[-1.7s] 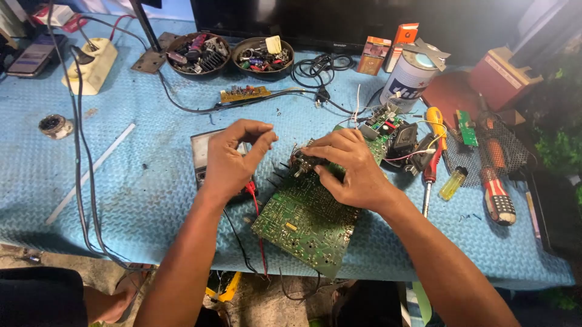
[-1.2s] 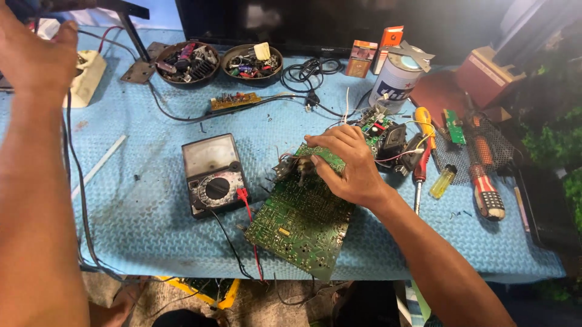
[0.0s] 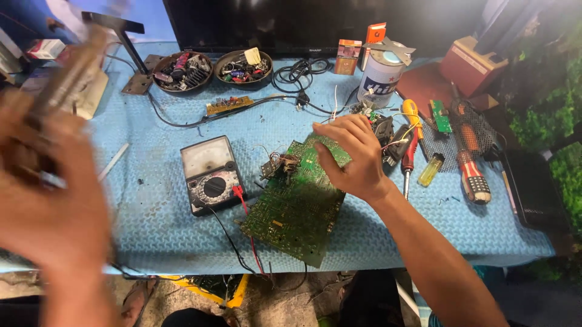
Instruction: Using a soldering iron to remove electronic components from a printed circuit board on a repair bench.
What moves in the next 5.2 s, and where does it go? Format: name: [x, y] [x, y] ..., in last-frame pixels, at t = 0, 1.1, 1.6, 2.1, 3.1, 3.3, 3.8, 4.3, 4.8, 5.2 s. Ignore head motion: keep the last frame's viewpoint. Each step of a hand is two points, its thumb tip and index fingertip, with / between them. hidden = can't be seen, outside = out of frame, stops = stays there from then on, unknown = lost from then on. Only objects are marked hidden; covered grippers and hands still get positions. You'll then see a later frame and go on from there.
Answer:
wooden-handled soldering iron: hidden [385, 193] hidden hidden [351, 179] [357, 176] [360, 179] [350, 176] [324, 143] [328, 144]
large green circuit board: [300, 200] [300, 200] [300, 200] [300, 200] [300, 200] [300, 200] [299, 198] [297, 191] [292, 171] [295, 173]
analog multimeter: [212, 174] [212, 174] [213, 172] [213, 171] [195, 164] [189, 165] [184, 164] stops
wired potentiometer cluster: [280, 166] [280, 166] [280, 166] [280, 166] [280, 166] [280, 166] [279, 169] [272, 168] [258, 164] [263, 162]
right hand: [316, 144]/[315, 133] [380, 231]/[402, 223] unknown

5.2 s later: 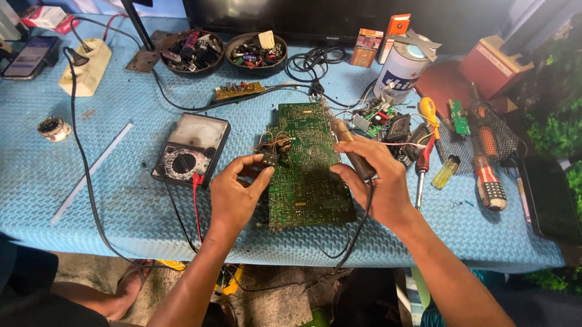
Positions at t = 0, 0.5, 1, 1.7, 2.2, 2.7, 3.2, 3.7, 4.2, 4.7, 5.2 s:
wooden-handled soldering iron: [346, 138] [349, 124] [352, 119] [347, 121] [346, 127] [346, 136] [332, 149] [331, 152] [328, 156] [335, 147] [338, 145]
wired potentiometer cluster: [274, 152] [283, 141] [281, 137] [268, 131] [275, 137] [279, 138] [281, 135] [282, 135] [279, 134] [279, 134] [283, 131]
left hand: [269, 170]/[262, 156] [270, 148]/[272, 138] [274, 147]/[270, 132] [249, 107]/[252, 113] [257, 112]/[261, 116] [261, 115]/[266, 115] [262, 117]/[266, 117] [270, 133]/[265, 124] [269, 132]/[264, 115] [259, 116]/[260, 111] [269, 128]/[267, 117]
right hand: [332, 163]/[340, 144] [347, 142]/[350, 130] [353, 137]/[356, 125] [345, 143]/[349, 124] [349, 147]/[353, 128] [349, 160]/[352, 139] [339, 169]/[333, 161] [339, 174]/[330, 166] [336, 176]/[326, 171] [340, 169]/[332, 162] [341, 168]/[340, 151]

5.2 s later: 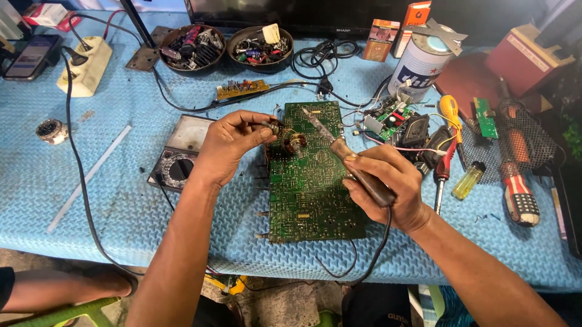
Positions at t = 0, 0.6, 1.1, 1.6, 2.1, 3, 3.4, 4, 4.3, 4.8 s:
wooden-handled soldering iron: [346, 154] [349, 150] [359, 142] [383, 180] [371, 204] [370, 217] [343, 229] [315, 248] [319, 246] [376, 139]
large green circuit board: [314, 174] [314, 174] [314, 174] [314, 174] [313, 174] [303, 181] [299, 185] [290, 191] [289, 191] [294, 186]
wired potentiometer cluster: [286, 136] [285, 137] [282, 142] [282, 147] [282, 147] [275, 138] [268, 148] [255, 149] [256, 148] [261, 142]
left hand: [270, 132]/[268, 120] [265, 124]/[265, 119] [262, 124]/[256, 107] [283, 248]/[279, 217] [277, 245]/[271, 227] [251, 215]/[235, 197] [252, 240]/[232, 222] [294, 271]/[262, 238] [292, 265]/[262, 238] [293, 263]/[259, 235]
right hand: [349, 180]/[347, 162] [350, 174]/[350, 157] [354, 178]/[360, 150] [361, 228]/[373, 198] [360, 241]/[368, 229] [344, 243]/[354, 254] [319, 255]/[326, 265] [295, 272]/[299, 281] [295, 272]/[302, 277] [356, 175]/[359, 152]

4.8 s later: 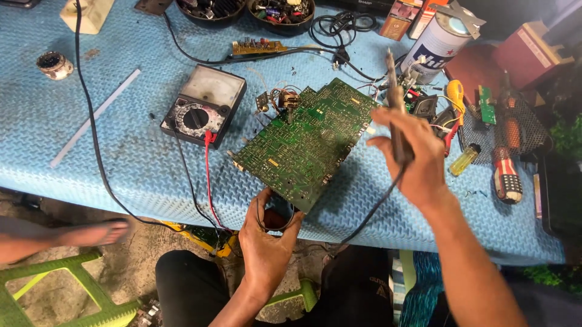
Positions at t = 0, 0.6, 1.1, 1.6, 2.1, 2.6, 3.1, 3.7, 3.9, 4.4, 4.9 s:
wooden-handled soldering iron: [397, 104] [378, 91] [402, 94] [465, 129] [458, 167] [467, 187] [456, 188] [438, 181] [433, 180] [437, 181] [429, 185]
large green circuit board: [307, 145] [304, 143] [308, 147] [337, 155] [344, 167] [336, 170] stops
small round flux tin: [55, 65] [55, 65] [55, 65] [55, 65] [55, 65] [55, 65] [55, 65] [51, 66] [53, 66] [58, 29] [277, 104]
wired potentiometer cluster: [278, 100] [278, 99] [290, 98] [300, 103] [320, 110] stops
left hand: [300, 216]/[269, 189] [301, 214]/[269, 188] [287, 215]/[267, 183] [278, 218]/[260, 179] [280, 215]/[268, 177] [271, 226]/[239, 208] [119, 203]/[126, 208] [76, 75]/[41, 52] [75, 72]/[38, 54] [77, 42]/[33, 19] [271, 117]/[273, 83]
right hand: [369, 139]/[379, 115] [353, 115]/[364, 92] [377, 118]/[390, 98] [417, 157]/[447, 134] [414, 189]/[442, 168] [438, 210]/[464, 190] [460, 219]/[474, 190] [437, 205]/[454, 181] [430, 207]/[447, 181] [430, 206]/[450, 187] [432, 198]/[444, 184]

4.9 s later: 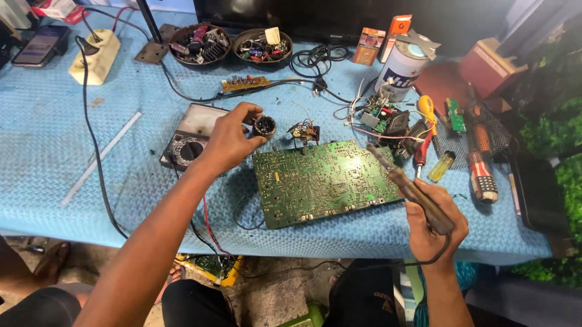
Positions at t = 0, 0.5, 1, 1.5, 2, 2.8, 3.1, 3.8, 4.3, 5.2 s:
wooden-handled soldering iron: [406, 186] [304, 130] [291, 124] [294, 119] [293, 124] [290, 129] [289, 130] [362, 211] [348, 247] [333, 234]
large green circuit board: [327, 183] [327, 183] [327, 183] [327, 183] [327, 183] [327, 183] [318, 184] [323, 190] stops
left hand: [261, 139]/[260, 109] [247, 133]/[249, 108] [239, 219]/[239, 214] [268, 239]/[266, 230] [266, 237]/[264, 226] [277, 232]/[266, 220] [287, 228]/[269, 218] [289, 241]/[275, 237] [274, 240]/[266, 228] [274, 240]/[266, 231]
right hand: [411, 198]/[420, 184] [299, 133]/[301, 125] [278, 131]/[280, 126] [284, 124]/[291, 117] [284, 133]/[283, 118] [284, 140]/[280, 125] [285, 142]/[280, 124] [360, 219]/[363, 202] [355, 261]/[352, 239] [343, 255]/[336, 232]

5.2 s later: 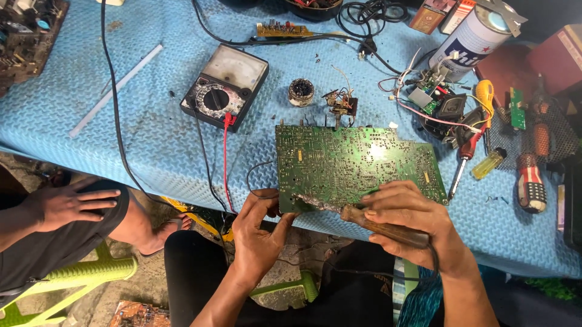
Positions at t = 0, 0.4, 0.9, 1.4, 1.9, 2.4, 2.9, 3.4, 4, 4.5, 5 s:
wooden-handled soldering iron: [364, 219] [360, 222] [359, 226] [367, 245] [344, 257] [338, 253] [331, 255] [333, 253] [337, 253] [338, 251] [343, 252]
right hand: [371, 243]/[369, 217] [368, 247]/[365, 227] [368, 266]/[366, 234] [371, 275]/[376, 252] [344, 280]/[349, 263] [338, 275]/[341, 258] [331, 276]/[331, 258] [336, 276]/[334, 257] [339, 275]/[340, 258] [341, 274]/[341, 257] [343, 278]/[351, 258]

